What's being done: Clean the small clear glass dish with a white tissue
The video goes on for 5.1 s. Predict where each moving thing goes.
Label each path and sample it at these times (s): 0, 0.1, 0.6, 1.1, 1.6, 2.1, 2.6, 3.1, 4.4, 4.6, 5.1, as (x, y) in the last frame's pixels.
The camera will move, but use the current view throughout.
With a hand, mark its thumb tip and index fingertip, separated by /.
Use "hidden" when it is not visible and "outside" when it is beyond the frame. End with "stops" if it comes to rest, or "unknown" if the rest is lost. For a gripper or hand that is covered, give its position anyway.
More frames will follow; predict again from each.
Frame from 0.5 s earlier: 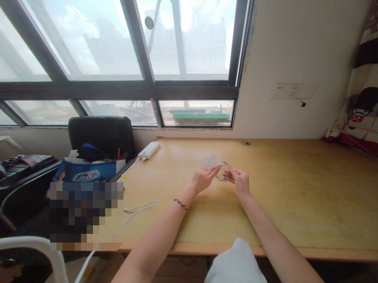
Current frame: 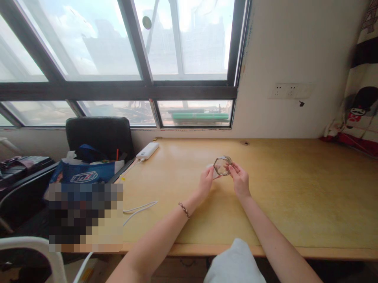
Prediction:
small clear glass dish: (223, 166) (223, 166) (218, 167) (223, 174) (221, 171) (232, 166) (228, 168) (225, 168) (224, 170) (225, 170) (220, 170)
white tissue: (213, 171) (215, 173) (214, 171) (221, 167) (207, 160) (218, 166) (227, 172) (229, 175) (210, 167) (214, 170) (212, 175)
left hand: (215, 167)/(220, 166) (213, 166)/(219, 168) (210, 164)/(217, 164) (227, 183)/(229, 170) (219, 174)/(218, 161) (225, 184)/(228, 169) (229, 190)/(233, 178) (229, 189)/(231, 180) (226, 182)/(219, 168) (226, 180)/(223, 170) (217, 172)/(217, 169)
right hand: (230, 167)/(229, 163) (227, 169)/(229, 162) (220, 175)/(224, 164) (229, 169)/(226, 170) (230, 168)/(227, 170) (240, 165)/(239, 167) (237, 166)/(234, 168) (234, 168)/(226, 167) (234, 169)/(230, 167) (234, 169)/(230, 166) (231, 167)/(229, 164)

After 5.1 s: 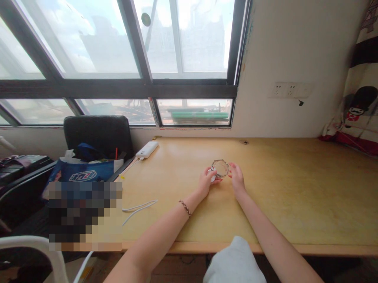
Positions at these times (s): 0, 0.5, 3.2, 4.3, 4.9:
small clear glass dish: (220, 168) (221, 165) (271, 155) stops
white tissue: (212, 174) (212, 170) (216, 176) (225, 175) (224, 182)
left hand: (217, 170)/(216, 168) (217, 169)/(217, 167) (216, 172)/(217, 171) (221, 175)/(218, 167) (220, 172)/(222, 173)
right hand: (231, 166)/(229, 163) (220, 175)/(217, 172) unknown

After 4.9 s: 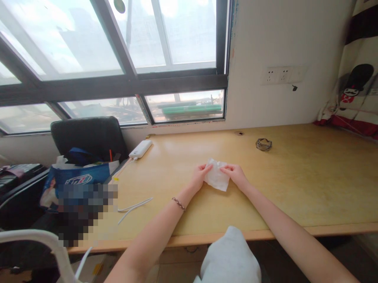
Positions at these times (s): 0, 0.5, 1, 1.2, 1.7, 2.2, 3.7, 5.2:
white tissue: (217, 175) (217, 174) (219, 181) (221, 177) (221, 169) (209, 158) (219, 165) (219, 163)
left hand: (213, 166)/(216, 167) (213, 165)/(215, 166) (216, 167)/(219, 167) (216, 167)/(218, 164) (215, 168)/(220, 171) (210, 165)/(210, 157) (215, 172)/(217, 167) (212, 166)/(215, 166)
right hand: (222, 169)/(221, 170) (226, 165)/(227, 161) (222, 171)/(221, 166) (226, 166)/(226, 167) (232, 160)/(231, 160) (232, 158)/(228, 153) (234, 158)/(226, 157) (230, 161)/(229, 162)

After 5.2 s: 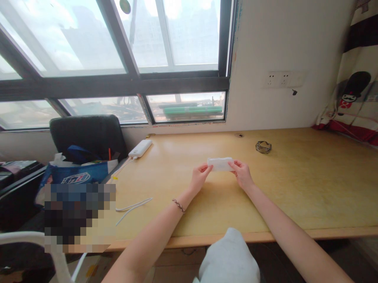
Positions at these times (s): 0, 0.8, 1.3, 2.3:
white tissue: (220, 164) (221, 167) (225, 174) (216, 166)
left hand: (212, 167)/(215, 167) (213, 167)/(211, 164) (225, 187)/(225, 167) (221, 176)/(222, 172)
right hand: (230, 163)/(229, 163) (233, 162)/(235, 162) (234, 162)/(236, 159) (235, 159)/(231, 155)

